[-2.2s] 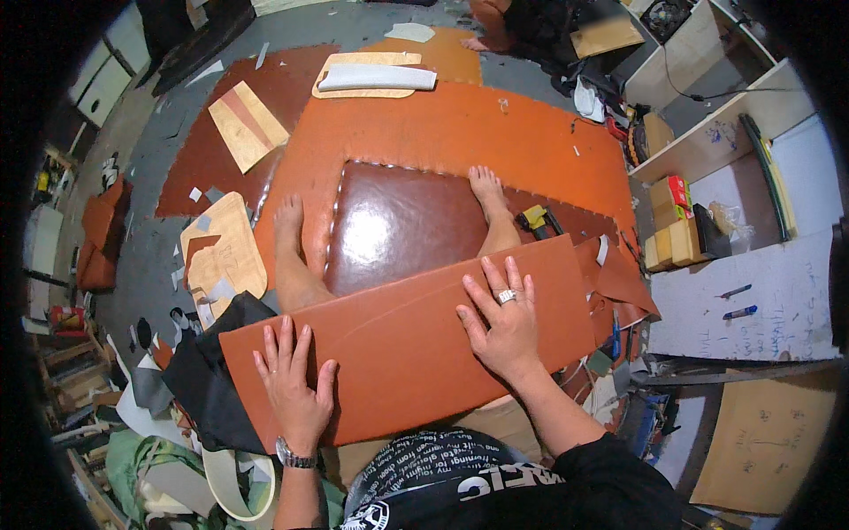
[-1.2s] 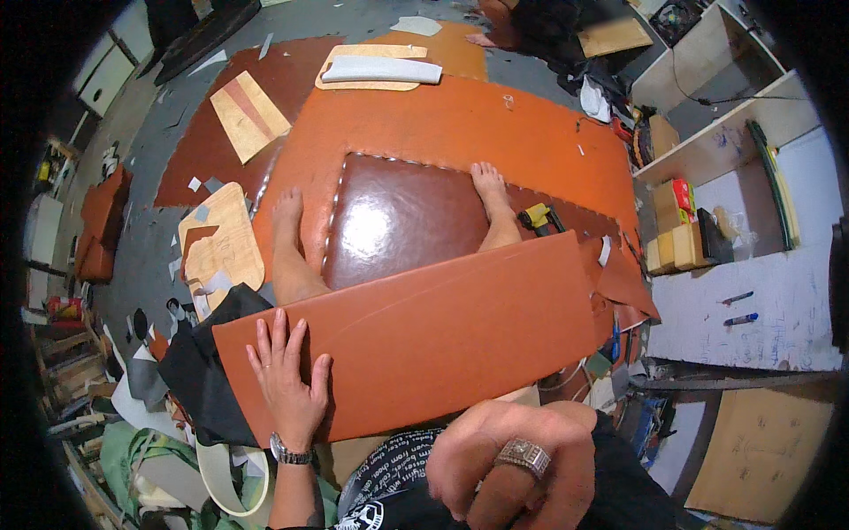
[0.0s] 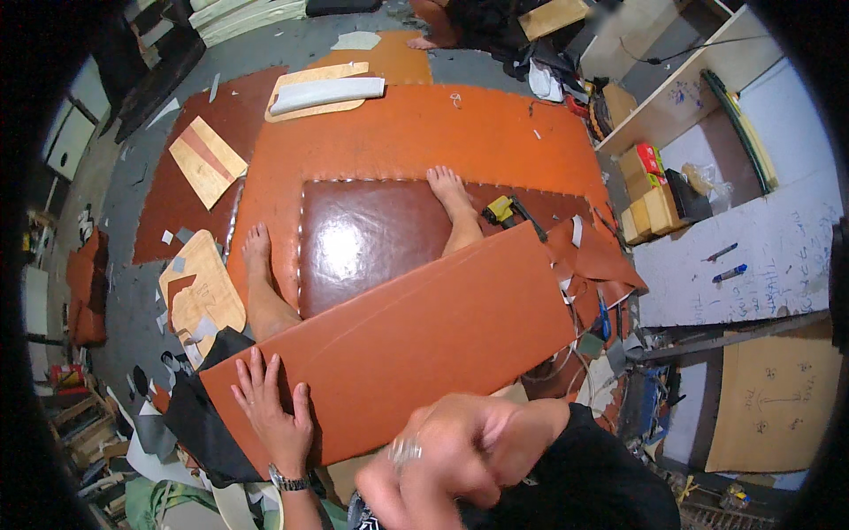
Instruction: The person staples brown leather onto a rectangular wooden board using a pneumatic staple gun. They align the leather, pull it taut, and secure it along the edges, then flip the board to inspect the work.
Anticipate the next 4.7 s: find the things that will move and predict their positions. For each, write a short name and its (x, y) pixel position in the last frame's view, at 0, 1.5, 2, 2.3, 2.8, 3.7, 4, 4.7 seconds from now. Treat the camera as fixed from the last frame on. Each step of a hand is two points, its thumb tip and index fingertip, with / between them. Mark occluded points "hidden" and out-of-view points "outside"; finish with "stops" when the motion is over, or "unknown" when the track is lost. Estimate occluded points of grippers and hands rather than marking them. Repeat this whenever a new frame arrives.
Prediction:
brown leather-covered wooden board: (395, 350) (389, 351) (391, 359) (375, 366) (340, 363) (371, 319) (369, 321) (348, 325)
black fabric sheet: (202, 417) (202, 417) (202, 417) (202, 417) (202, 417) (202, 417) (231, 427) (225, 431)
left hand: (298, 389)/(274, 357) (303, 387)/(278, 358) (245, 392)/(216, 377) (215, 396)/(215, 386) (178, 435)/(196, 410) (216, 415)/(215, 409) (238, 445)/(220, 469) (188, 474)/(186, 476)
right hand: (532, 458)/(501, 489) outside/(599, 516) (566, 257)/(551, 236) (546, 242)/(536, 239) (597, 241)/(570, 247) (538, 254)/(534, 261) (543, 255)/(530, 262) (524, 255)/(512, 263)

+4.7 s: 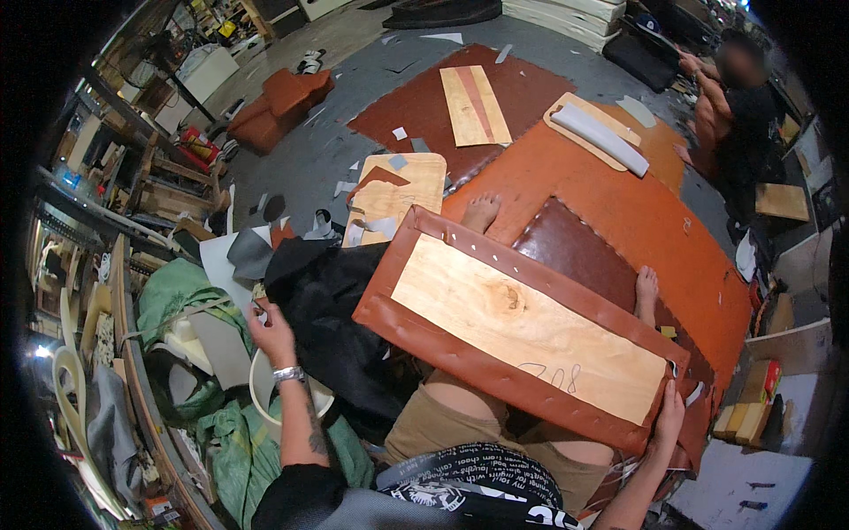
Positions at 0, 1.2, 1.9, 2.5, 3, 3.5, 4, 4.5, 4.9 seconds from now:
brown leather-covered wooden board: (517, 329) (500, 326) (499, 331) (501, 325) (504, 310) (516, 307) (506, 315) (496, 328) (490, 331)
black fabric sheet: (329, 311) (313, 310) (308, 301) (309, 299) (306, 308) (326, 308) (317, 314) (314, 310) (306, 306)
left hand: (260, 310)/(253, 308) (398, 343)/(397, 334) (375, 350)/(380, 349) (391, 345)/(398, 343) (400, 312)/(409, 315) (378, 311)/(390, 320) (335, 336)/(354, 347) (326, 330)/(349, 342) (393, 349)/(378, 328)
right hand: (673, 381)/(659, 381) (650, 370)/(641, 379) (655, 370)/(640, 383) (651, 364)/(635, 374) (653, 370)/(634, 381) (649, 375)/(630, 384) (658, 377)/(641, 378) (668, 379)/(656, 376) (668, 377)/(655, 373)

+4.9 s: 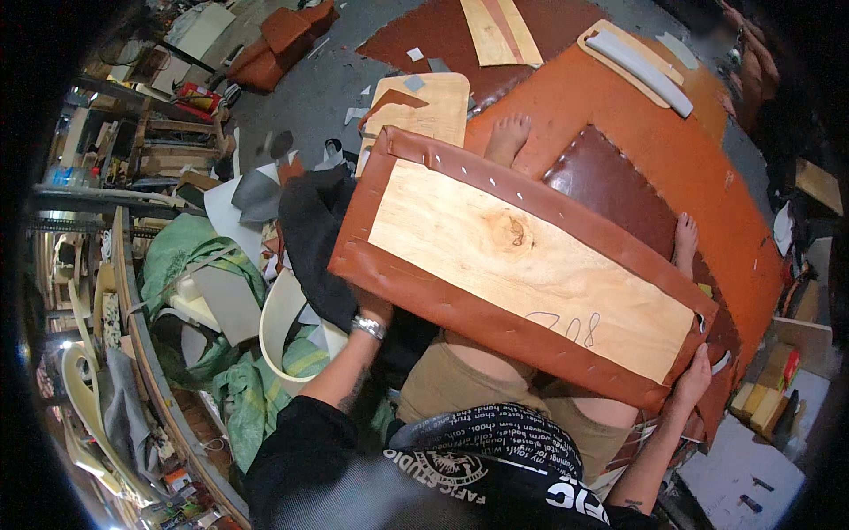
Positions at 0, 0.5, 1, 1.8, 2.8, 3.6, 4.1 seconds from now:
brown leather-covered wooden board: (520, 268) (516, 271) (517, 266) (512, 279) (514, 286) (512, 284) (530, 271)
black fabric sheet: (316, 245) (325, 276) (321, 276) (314, 260) (303, 215) (311, 235) (336, 248)
left hand: (413, 285)/(397, 262) (328, 300)/(346, 304) (383, 293)/(397, 284) (387, 301)/(383, 289) (387, 289)/(386, 276) (425, 279)/(415, 260) (312, 261)/(298, 256)
right hand: (705, 344)/(691, 336) (706, 344)/(691, 340) (701, 345)/(687, 341) (694, 335)/(680, 336) (692, 326)/(685, 324) (694, 325)/(688, 322) (706, 353)/(710, 349)

